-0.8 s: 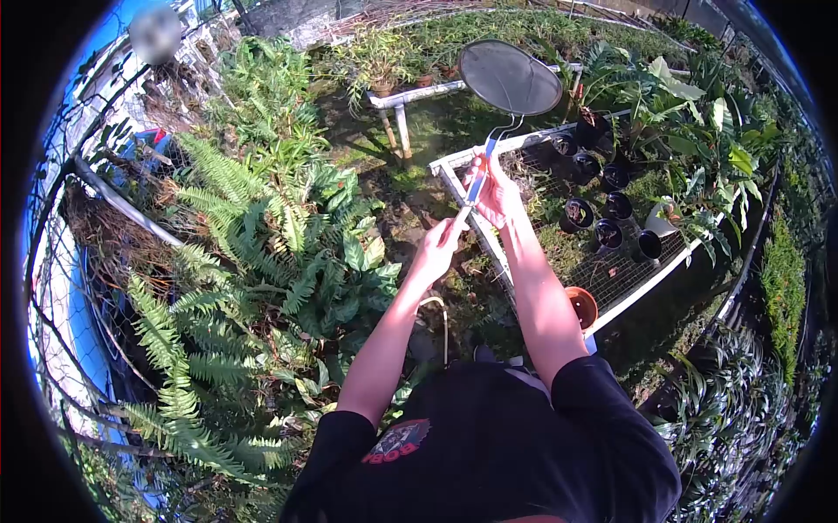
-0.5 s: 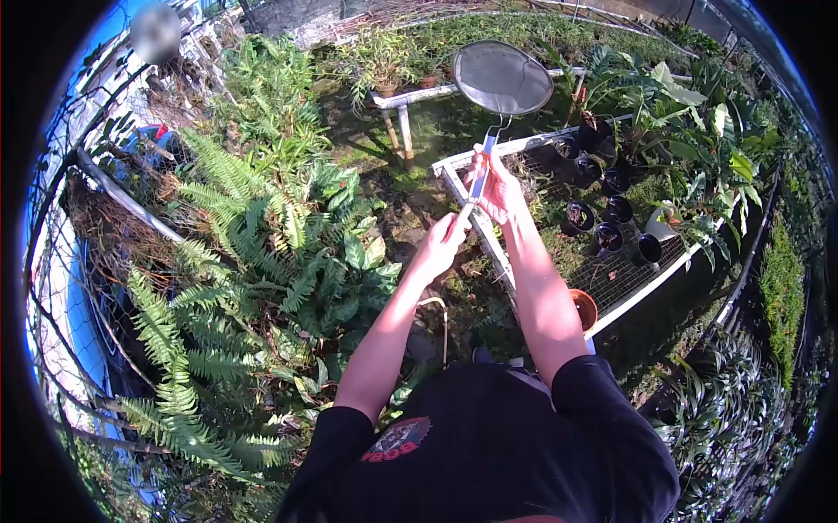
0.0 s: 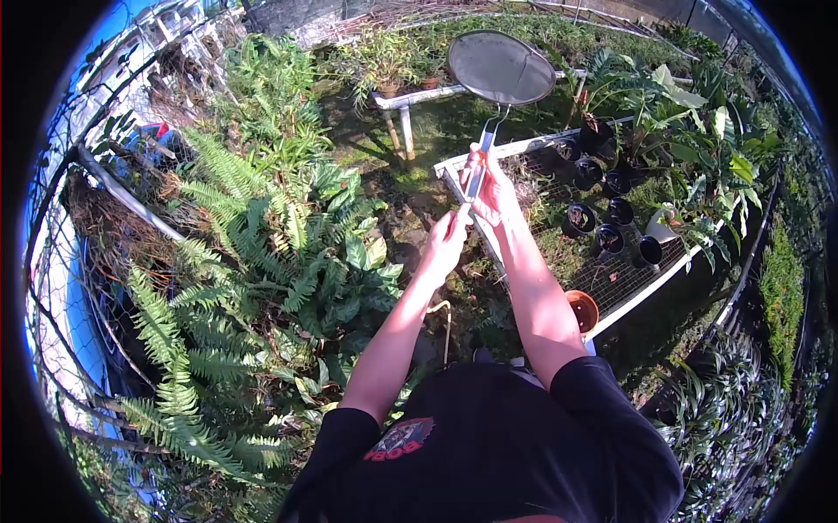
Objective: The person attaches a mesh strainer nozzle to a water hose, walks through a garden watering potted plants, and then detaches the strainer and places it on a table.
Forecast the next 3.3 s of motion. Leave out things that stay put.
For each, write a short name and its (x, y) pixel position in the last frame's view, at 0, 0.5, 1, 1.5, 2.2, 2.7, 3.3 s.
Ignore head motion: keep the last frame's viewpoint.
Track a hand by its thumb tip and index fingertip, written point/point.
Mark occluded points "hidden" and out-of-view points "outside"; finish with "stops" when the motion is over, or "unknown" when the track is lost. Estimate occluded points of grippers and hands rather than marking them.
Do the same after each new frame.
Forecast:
round mesh strainer with handle: (499, 82) (493, 85) (483, 99) (495, 83) (462, 156) (499, 157) (501, 126)
beige water hose: (439, 305) (437, 304) (436, 306) (434, 307) (399, 283) (419, 242) (445, 192)
left hand: (463, 217)/(471, 224) (467, 215)/(467, 224) (467, 220)/(463, 223) (457, 224)/(456, 229) (435, 278)/(433, 278) (454, 248)/(451, 248) (471, 168)/(471, 168)
right hand: (495, 151)/(475, 146) (488, 154)/(468, 152) (481, 152)/(469, 152) (479, 149)/(466, 152) (461, 199)/(455, 202) (491, 190)/(485, 193) (493, 143)/(494, 140)

